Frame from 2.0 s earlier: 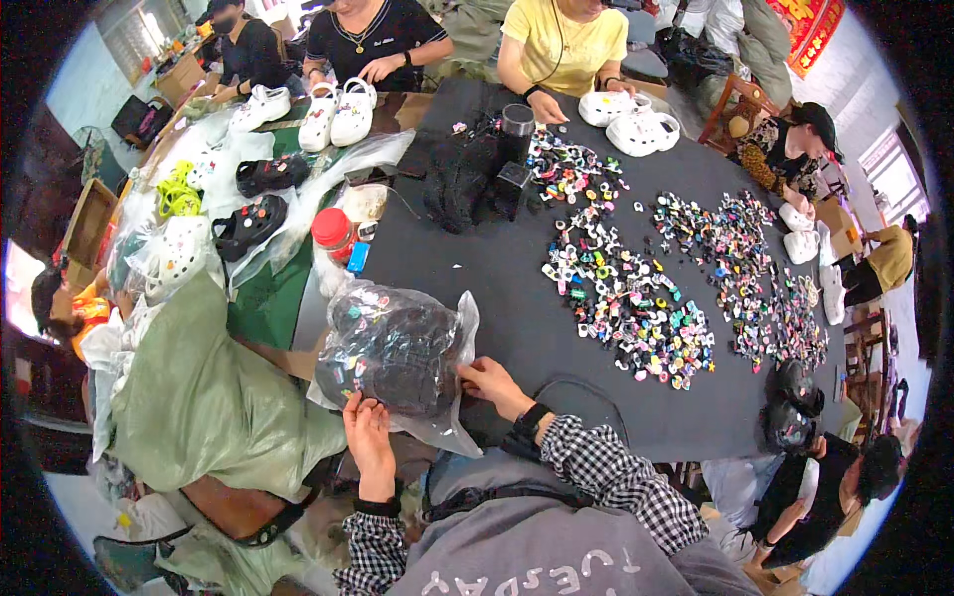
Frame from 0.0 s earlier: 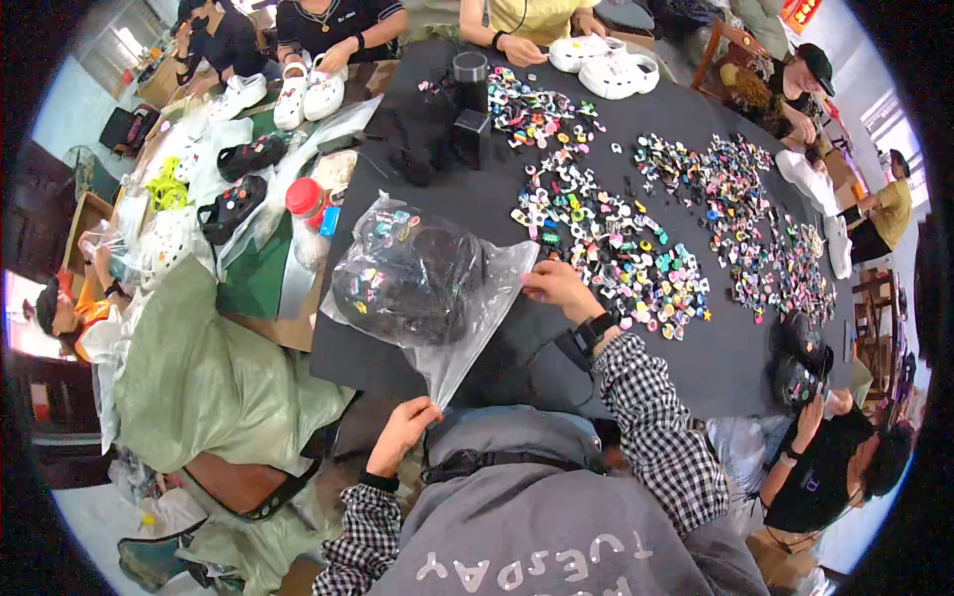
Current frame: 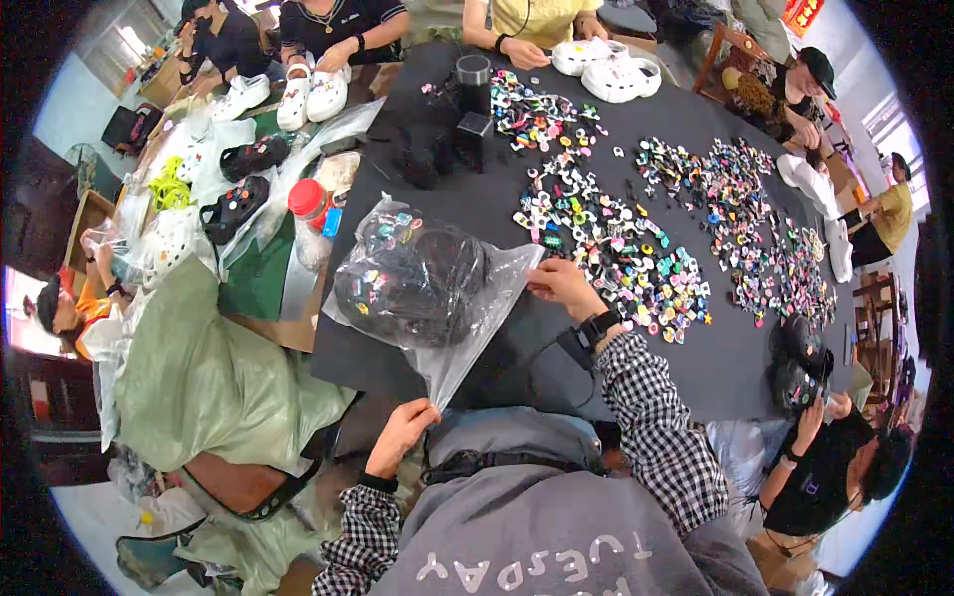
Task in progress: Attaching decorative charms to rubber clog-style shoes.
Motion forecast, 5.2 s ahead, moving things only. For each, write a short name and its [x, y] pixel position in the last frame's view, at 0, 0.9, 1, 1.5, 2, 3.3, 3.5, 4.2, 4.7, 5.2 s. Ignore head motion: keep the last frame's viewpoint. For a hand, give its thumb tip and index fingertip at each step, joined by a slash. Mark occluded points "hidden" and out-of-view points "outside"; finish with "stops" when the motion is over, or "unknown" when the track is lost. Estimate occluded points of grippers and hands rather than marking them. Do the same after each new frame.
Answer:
clear plastic bag: [426, 295] [427, 289] [426, 289] [422, 287] [416, 282] [465, 328] [474, 343] [395, 345] [394, 325] [380, 344]
black clog with charms: [400, 305] [396, 305] [396, 306] [397, 303] [393, 298] [452, 365] [460, 384] [516, 350] [569, 267] [439, 290]
black clog with charms: [425, 256] [424, 254] [423, 254] [423, 252] [423, 252] [470, 299] [472, 307] [545, 284] [622, 213] [505, 252]
left hand: [436, 412]/[436, 423] [445, 415]/[446, 421] [445, 415]/[446, 421] [441, 387]/[422, 372] [452, 343]/[444, 314] [363, 324]/[360, 316] [379, 302]/[386, 304] [288, 334]/[297, 333] [298, 342]/[302, 335] [331, 324]/[328, 309]
right hand: [527, 272]/[530, 279] [487, 326]/[491, 344] [486, 329]/[492, 349] [489, 325]/[477, 323] [494, 340]/[485, 330] [536, 366]/[511, 351] [550, 378]/[531, 372] [601, 379]/[593, 353] [660, 342]/[662, 312] [528, 372]/[530, 340]

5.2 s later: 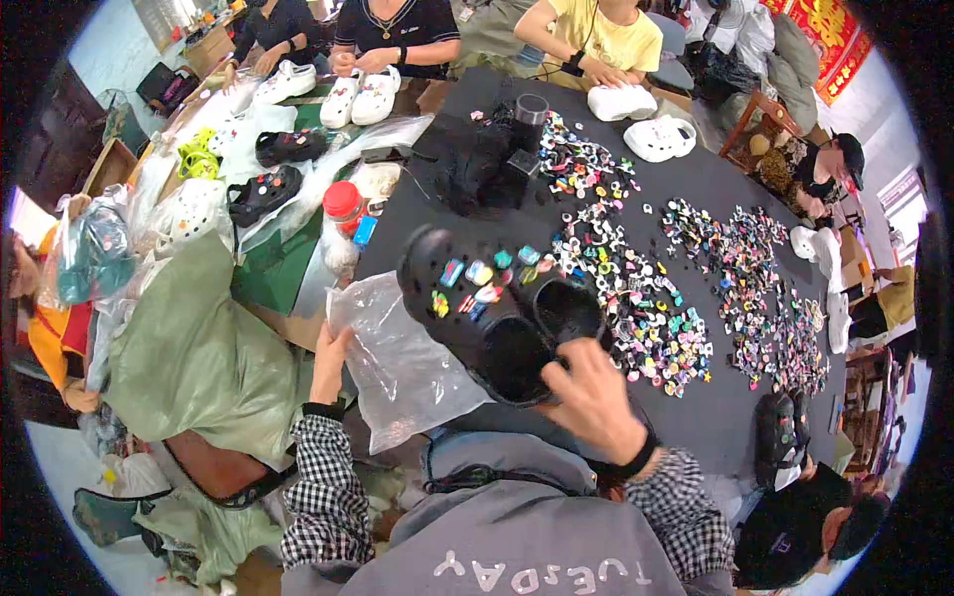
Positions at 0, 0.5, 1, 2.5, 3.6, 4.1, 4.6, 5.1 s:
clear plastic bag: [400, 358] [424, 328] stops
black clog with charms: [474, 316] [457, 364] [457, 364] [465, 348] [468, 339] stops
black clog with charms: [543, 291] [518, 327] [519, 338] [526, 362] stops
left hand: [350, 328]/[348, 313] [394, 370]/[375, 341] [463, 395]/[416, 355] [446, 368]/[440, 320] [497, 386]/[473, 359] [503, 381]/[474, 364] stops
right hand: [545, 406]/[555, 376] [534, 391]/[537, 371] [546, 355]/[552, 326] [537, 399]/[553, 385] [535, 399]/[551, 383] [535, 400]/[553, 378] [536, 400]/[552, 377] [572, 370]/[571, 364]

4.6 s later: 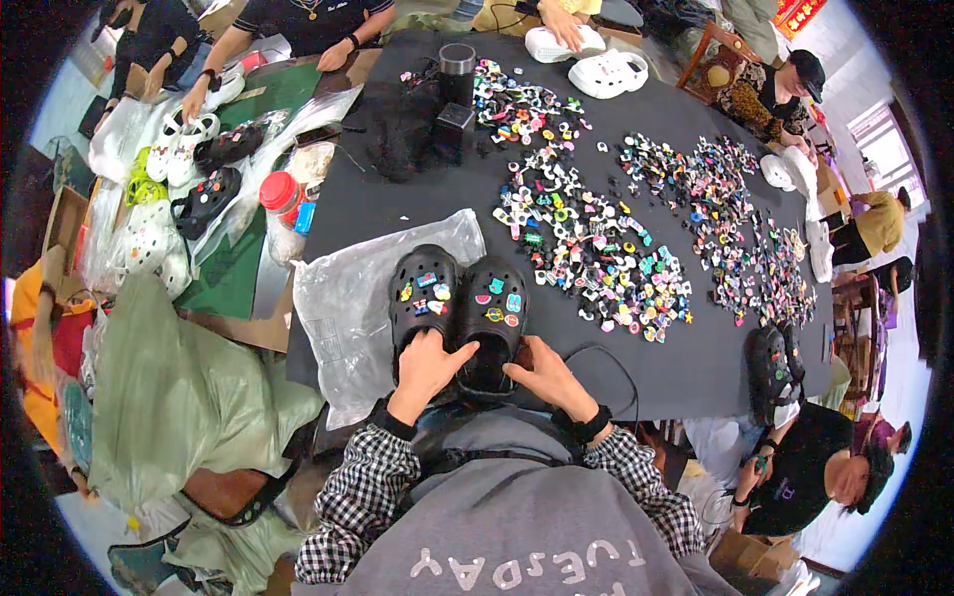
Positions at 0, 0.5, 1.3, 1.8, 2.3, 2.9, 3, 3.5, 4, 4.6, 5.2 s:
right hand: [507, 367]/[521, 339] [538, 331]/[537, 324] [500, 323]/[492, 304] [497, 321]/[498, 308] [495, 320]/[501, 310] [490, 325]/[497, 317] [490, 319]/[497, 312] [483, 300]/[502, 302] [482, 315]/[490, 302] [494, 313]/[504, 314] [500, 312]/[510, 327]

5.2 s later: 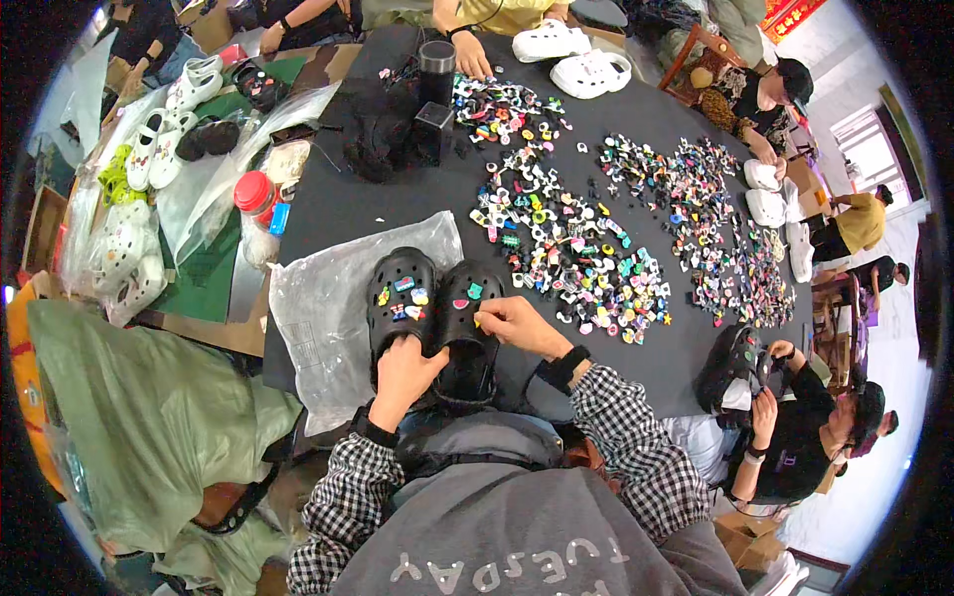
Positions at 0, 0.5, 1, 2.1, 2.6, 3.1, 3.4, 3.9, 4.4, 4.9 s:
left hand: [448, 351]/[415, 347] [443, 353]/[412, 347] [421, 358]/[407, 337] [461, 328]/[473, 333] [457, 326]/[474, 327] [454, 326]/[472, 325] stops
right hand: [478, 316]/[488, 330] [477, 316]/[483, 332] [489, 300]/[486, 318] [490, 332]/[487, 319] [481, 325]/[492, 316] [482, 323]/[497, 322] [484, 323]/[497, 324] [489, 323]/[495, 324] [491, 322]/[488, 318] [473, 321]/[490, 333]

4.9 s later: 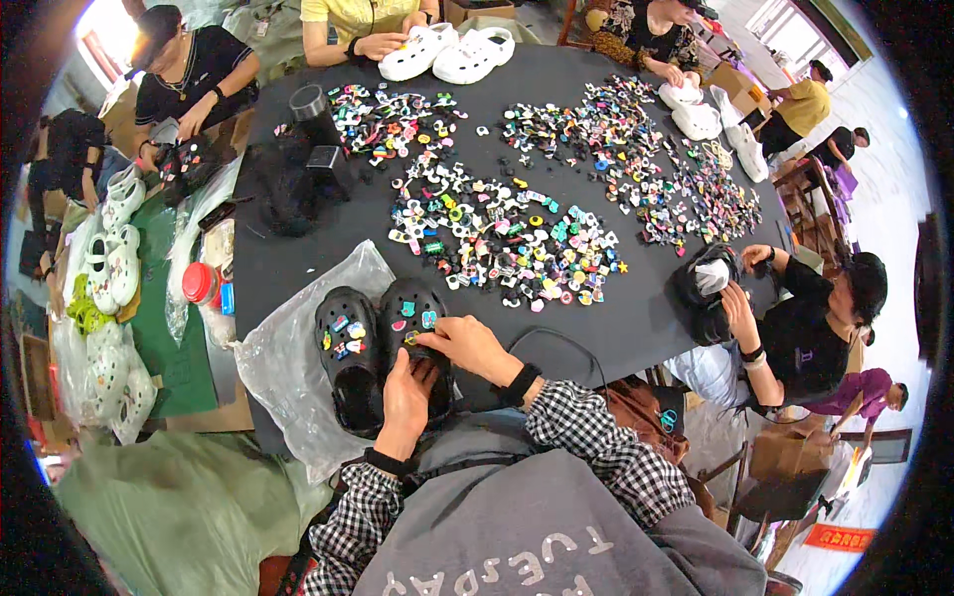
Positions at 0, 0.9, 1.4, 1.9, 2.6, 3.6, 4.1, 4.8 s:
round pink charm: hidden hidden hidden [447, 323] [489, 311] [537, 306] stops
left hand: [401, 349]/[420, 340] [378, 344]/[400, 339] [393, 349]/[418, 342] [395, 346]/[419, 341] [409, 349]/[425, 339] [398, 350]/[422, 339] [402, 350]/[425, 344] [342, 388]/[356, 372]
right hand: [421, 337]/[444, 342] [426, 328]/[434, 342] [435, 332]/[439, 349] [455, 312]/[453, 334] [497, 318]/[484, 324] [546, 287]/[549, 284] [556, 268]/[556, 272] [450, 314]/[445, 312]

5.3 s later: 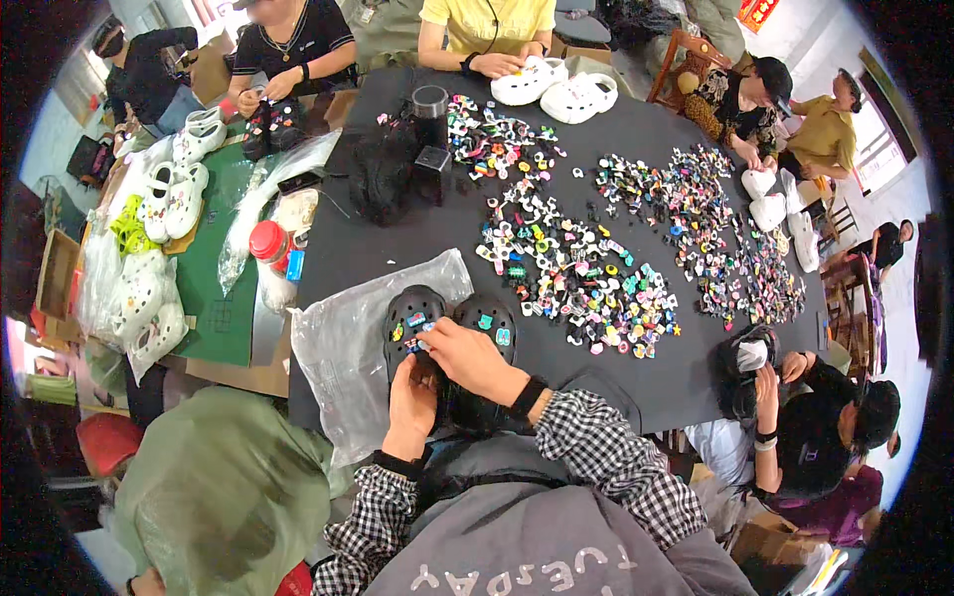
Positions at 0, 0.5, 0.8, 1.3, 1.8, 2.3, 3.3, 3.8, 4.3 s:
black clog with charms: [414, 343] [407, 342] [407, 340] [394, 348] [402, 345] [411, 341] [418, 343] [422, 343] [420, 356]
white, yellow and pink charm: hidden hidden hidden hidden hidden hidden hidden [405, 419] [611, 297]
left hand: [406, 357]/[417, 350] [401, 363]/[411, 356] [402, 365]/[411, 355] [401, 369]/[415, 354] [404, 367]/[413, 359] [394, 370]/[405, 363] [388, 384]/[401, 377] [392, 375]/[416, 366] [415, 369]/[425, 371]
right hand: [433, 351]/[426, 340] [424, 356]/[421, 346] [410, 361]/[418, 349] [409, 353]/[426, 345] [425, 354]/[436, 357] [428, 369]/[439, 372] [420, 403]/[439, 400] [417, 423]/[417, 416] [617, 304]/[617, 297]

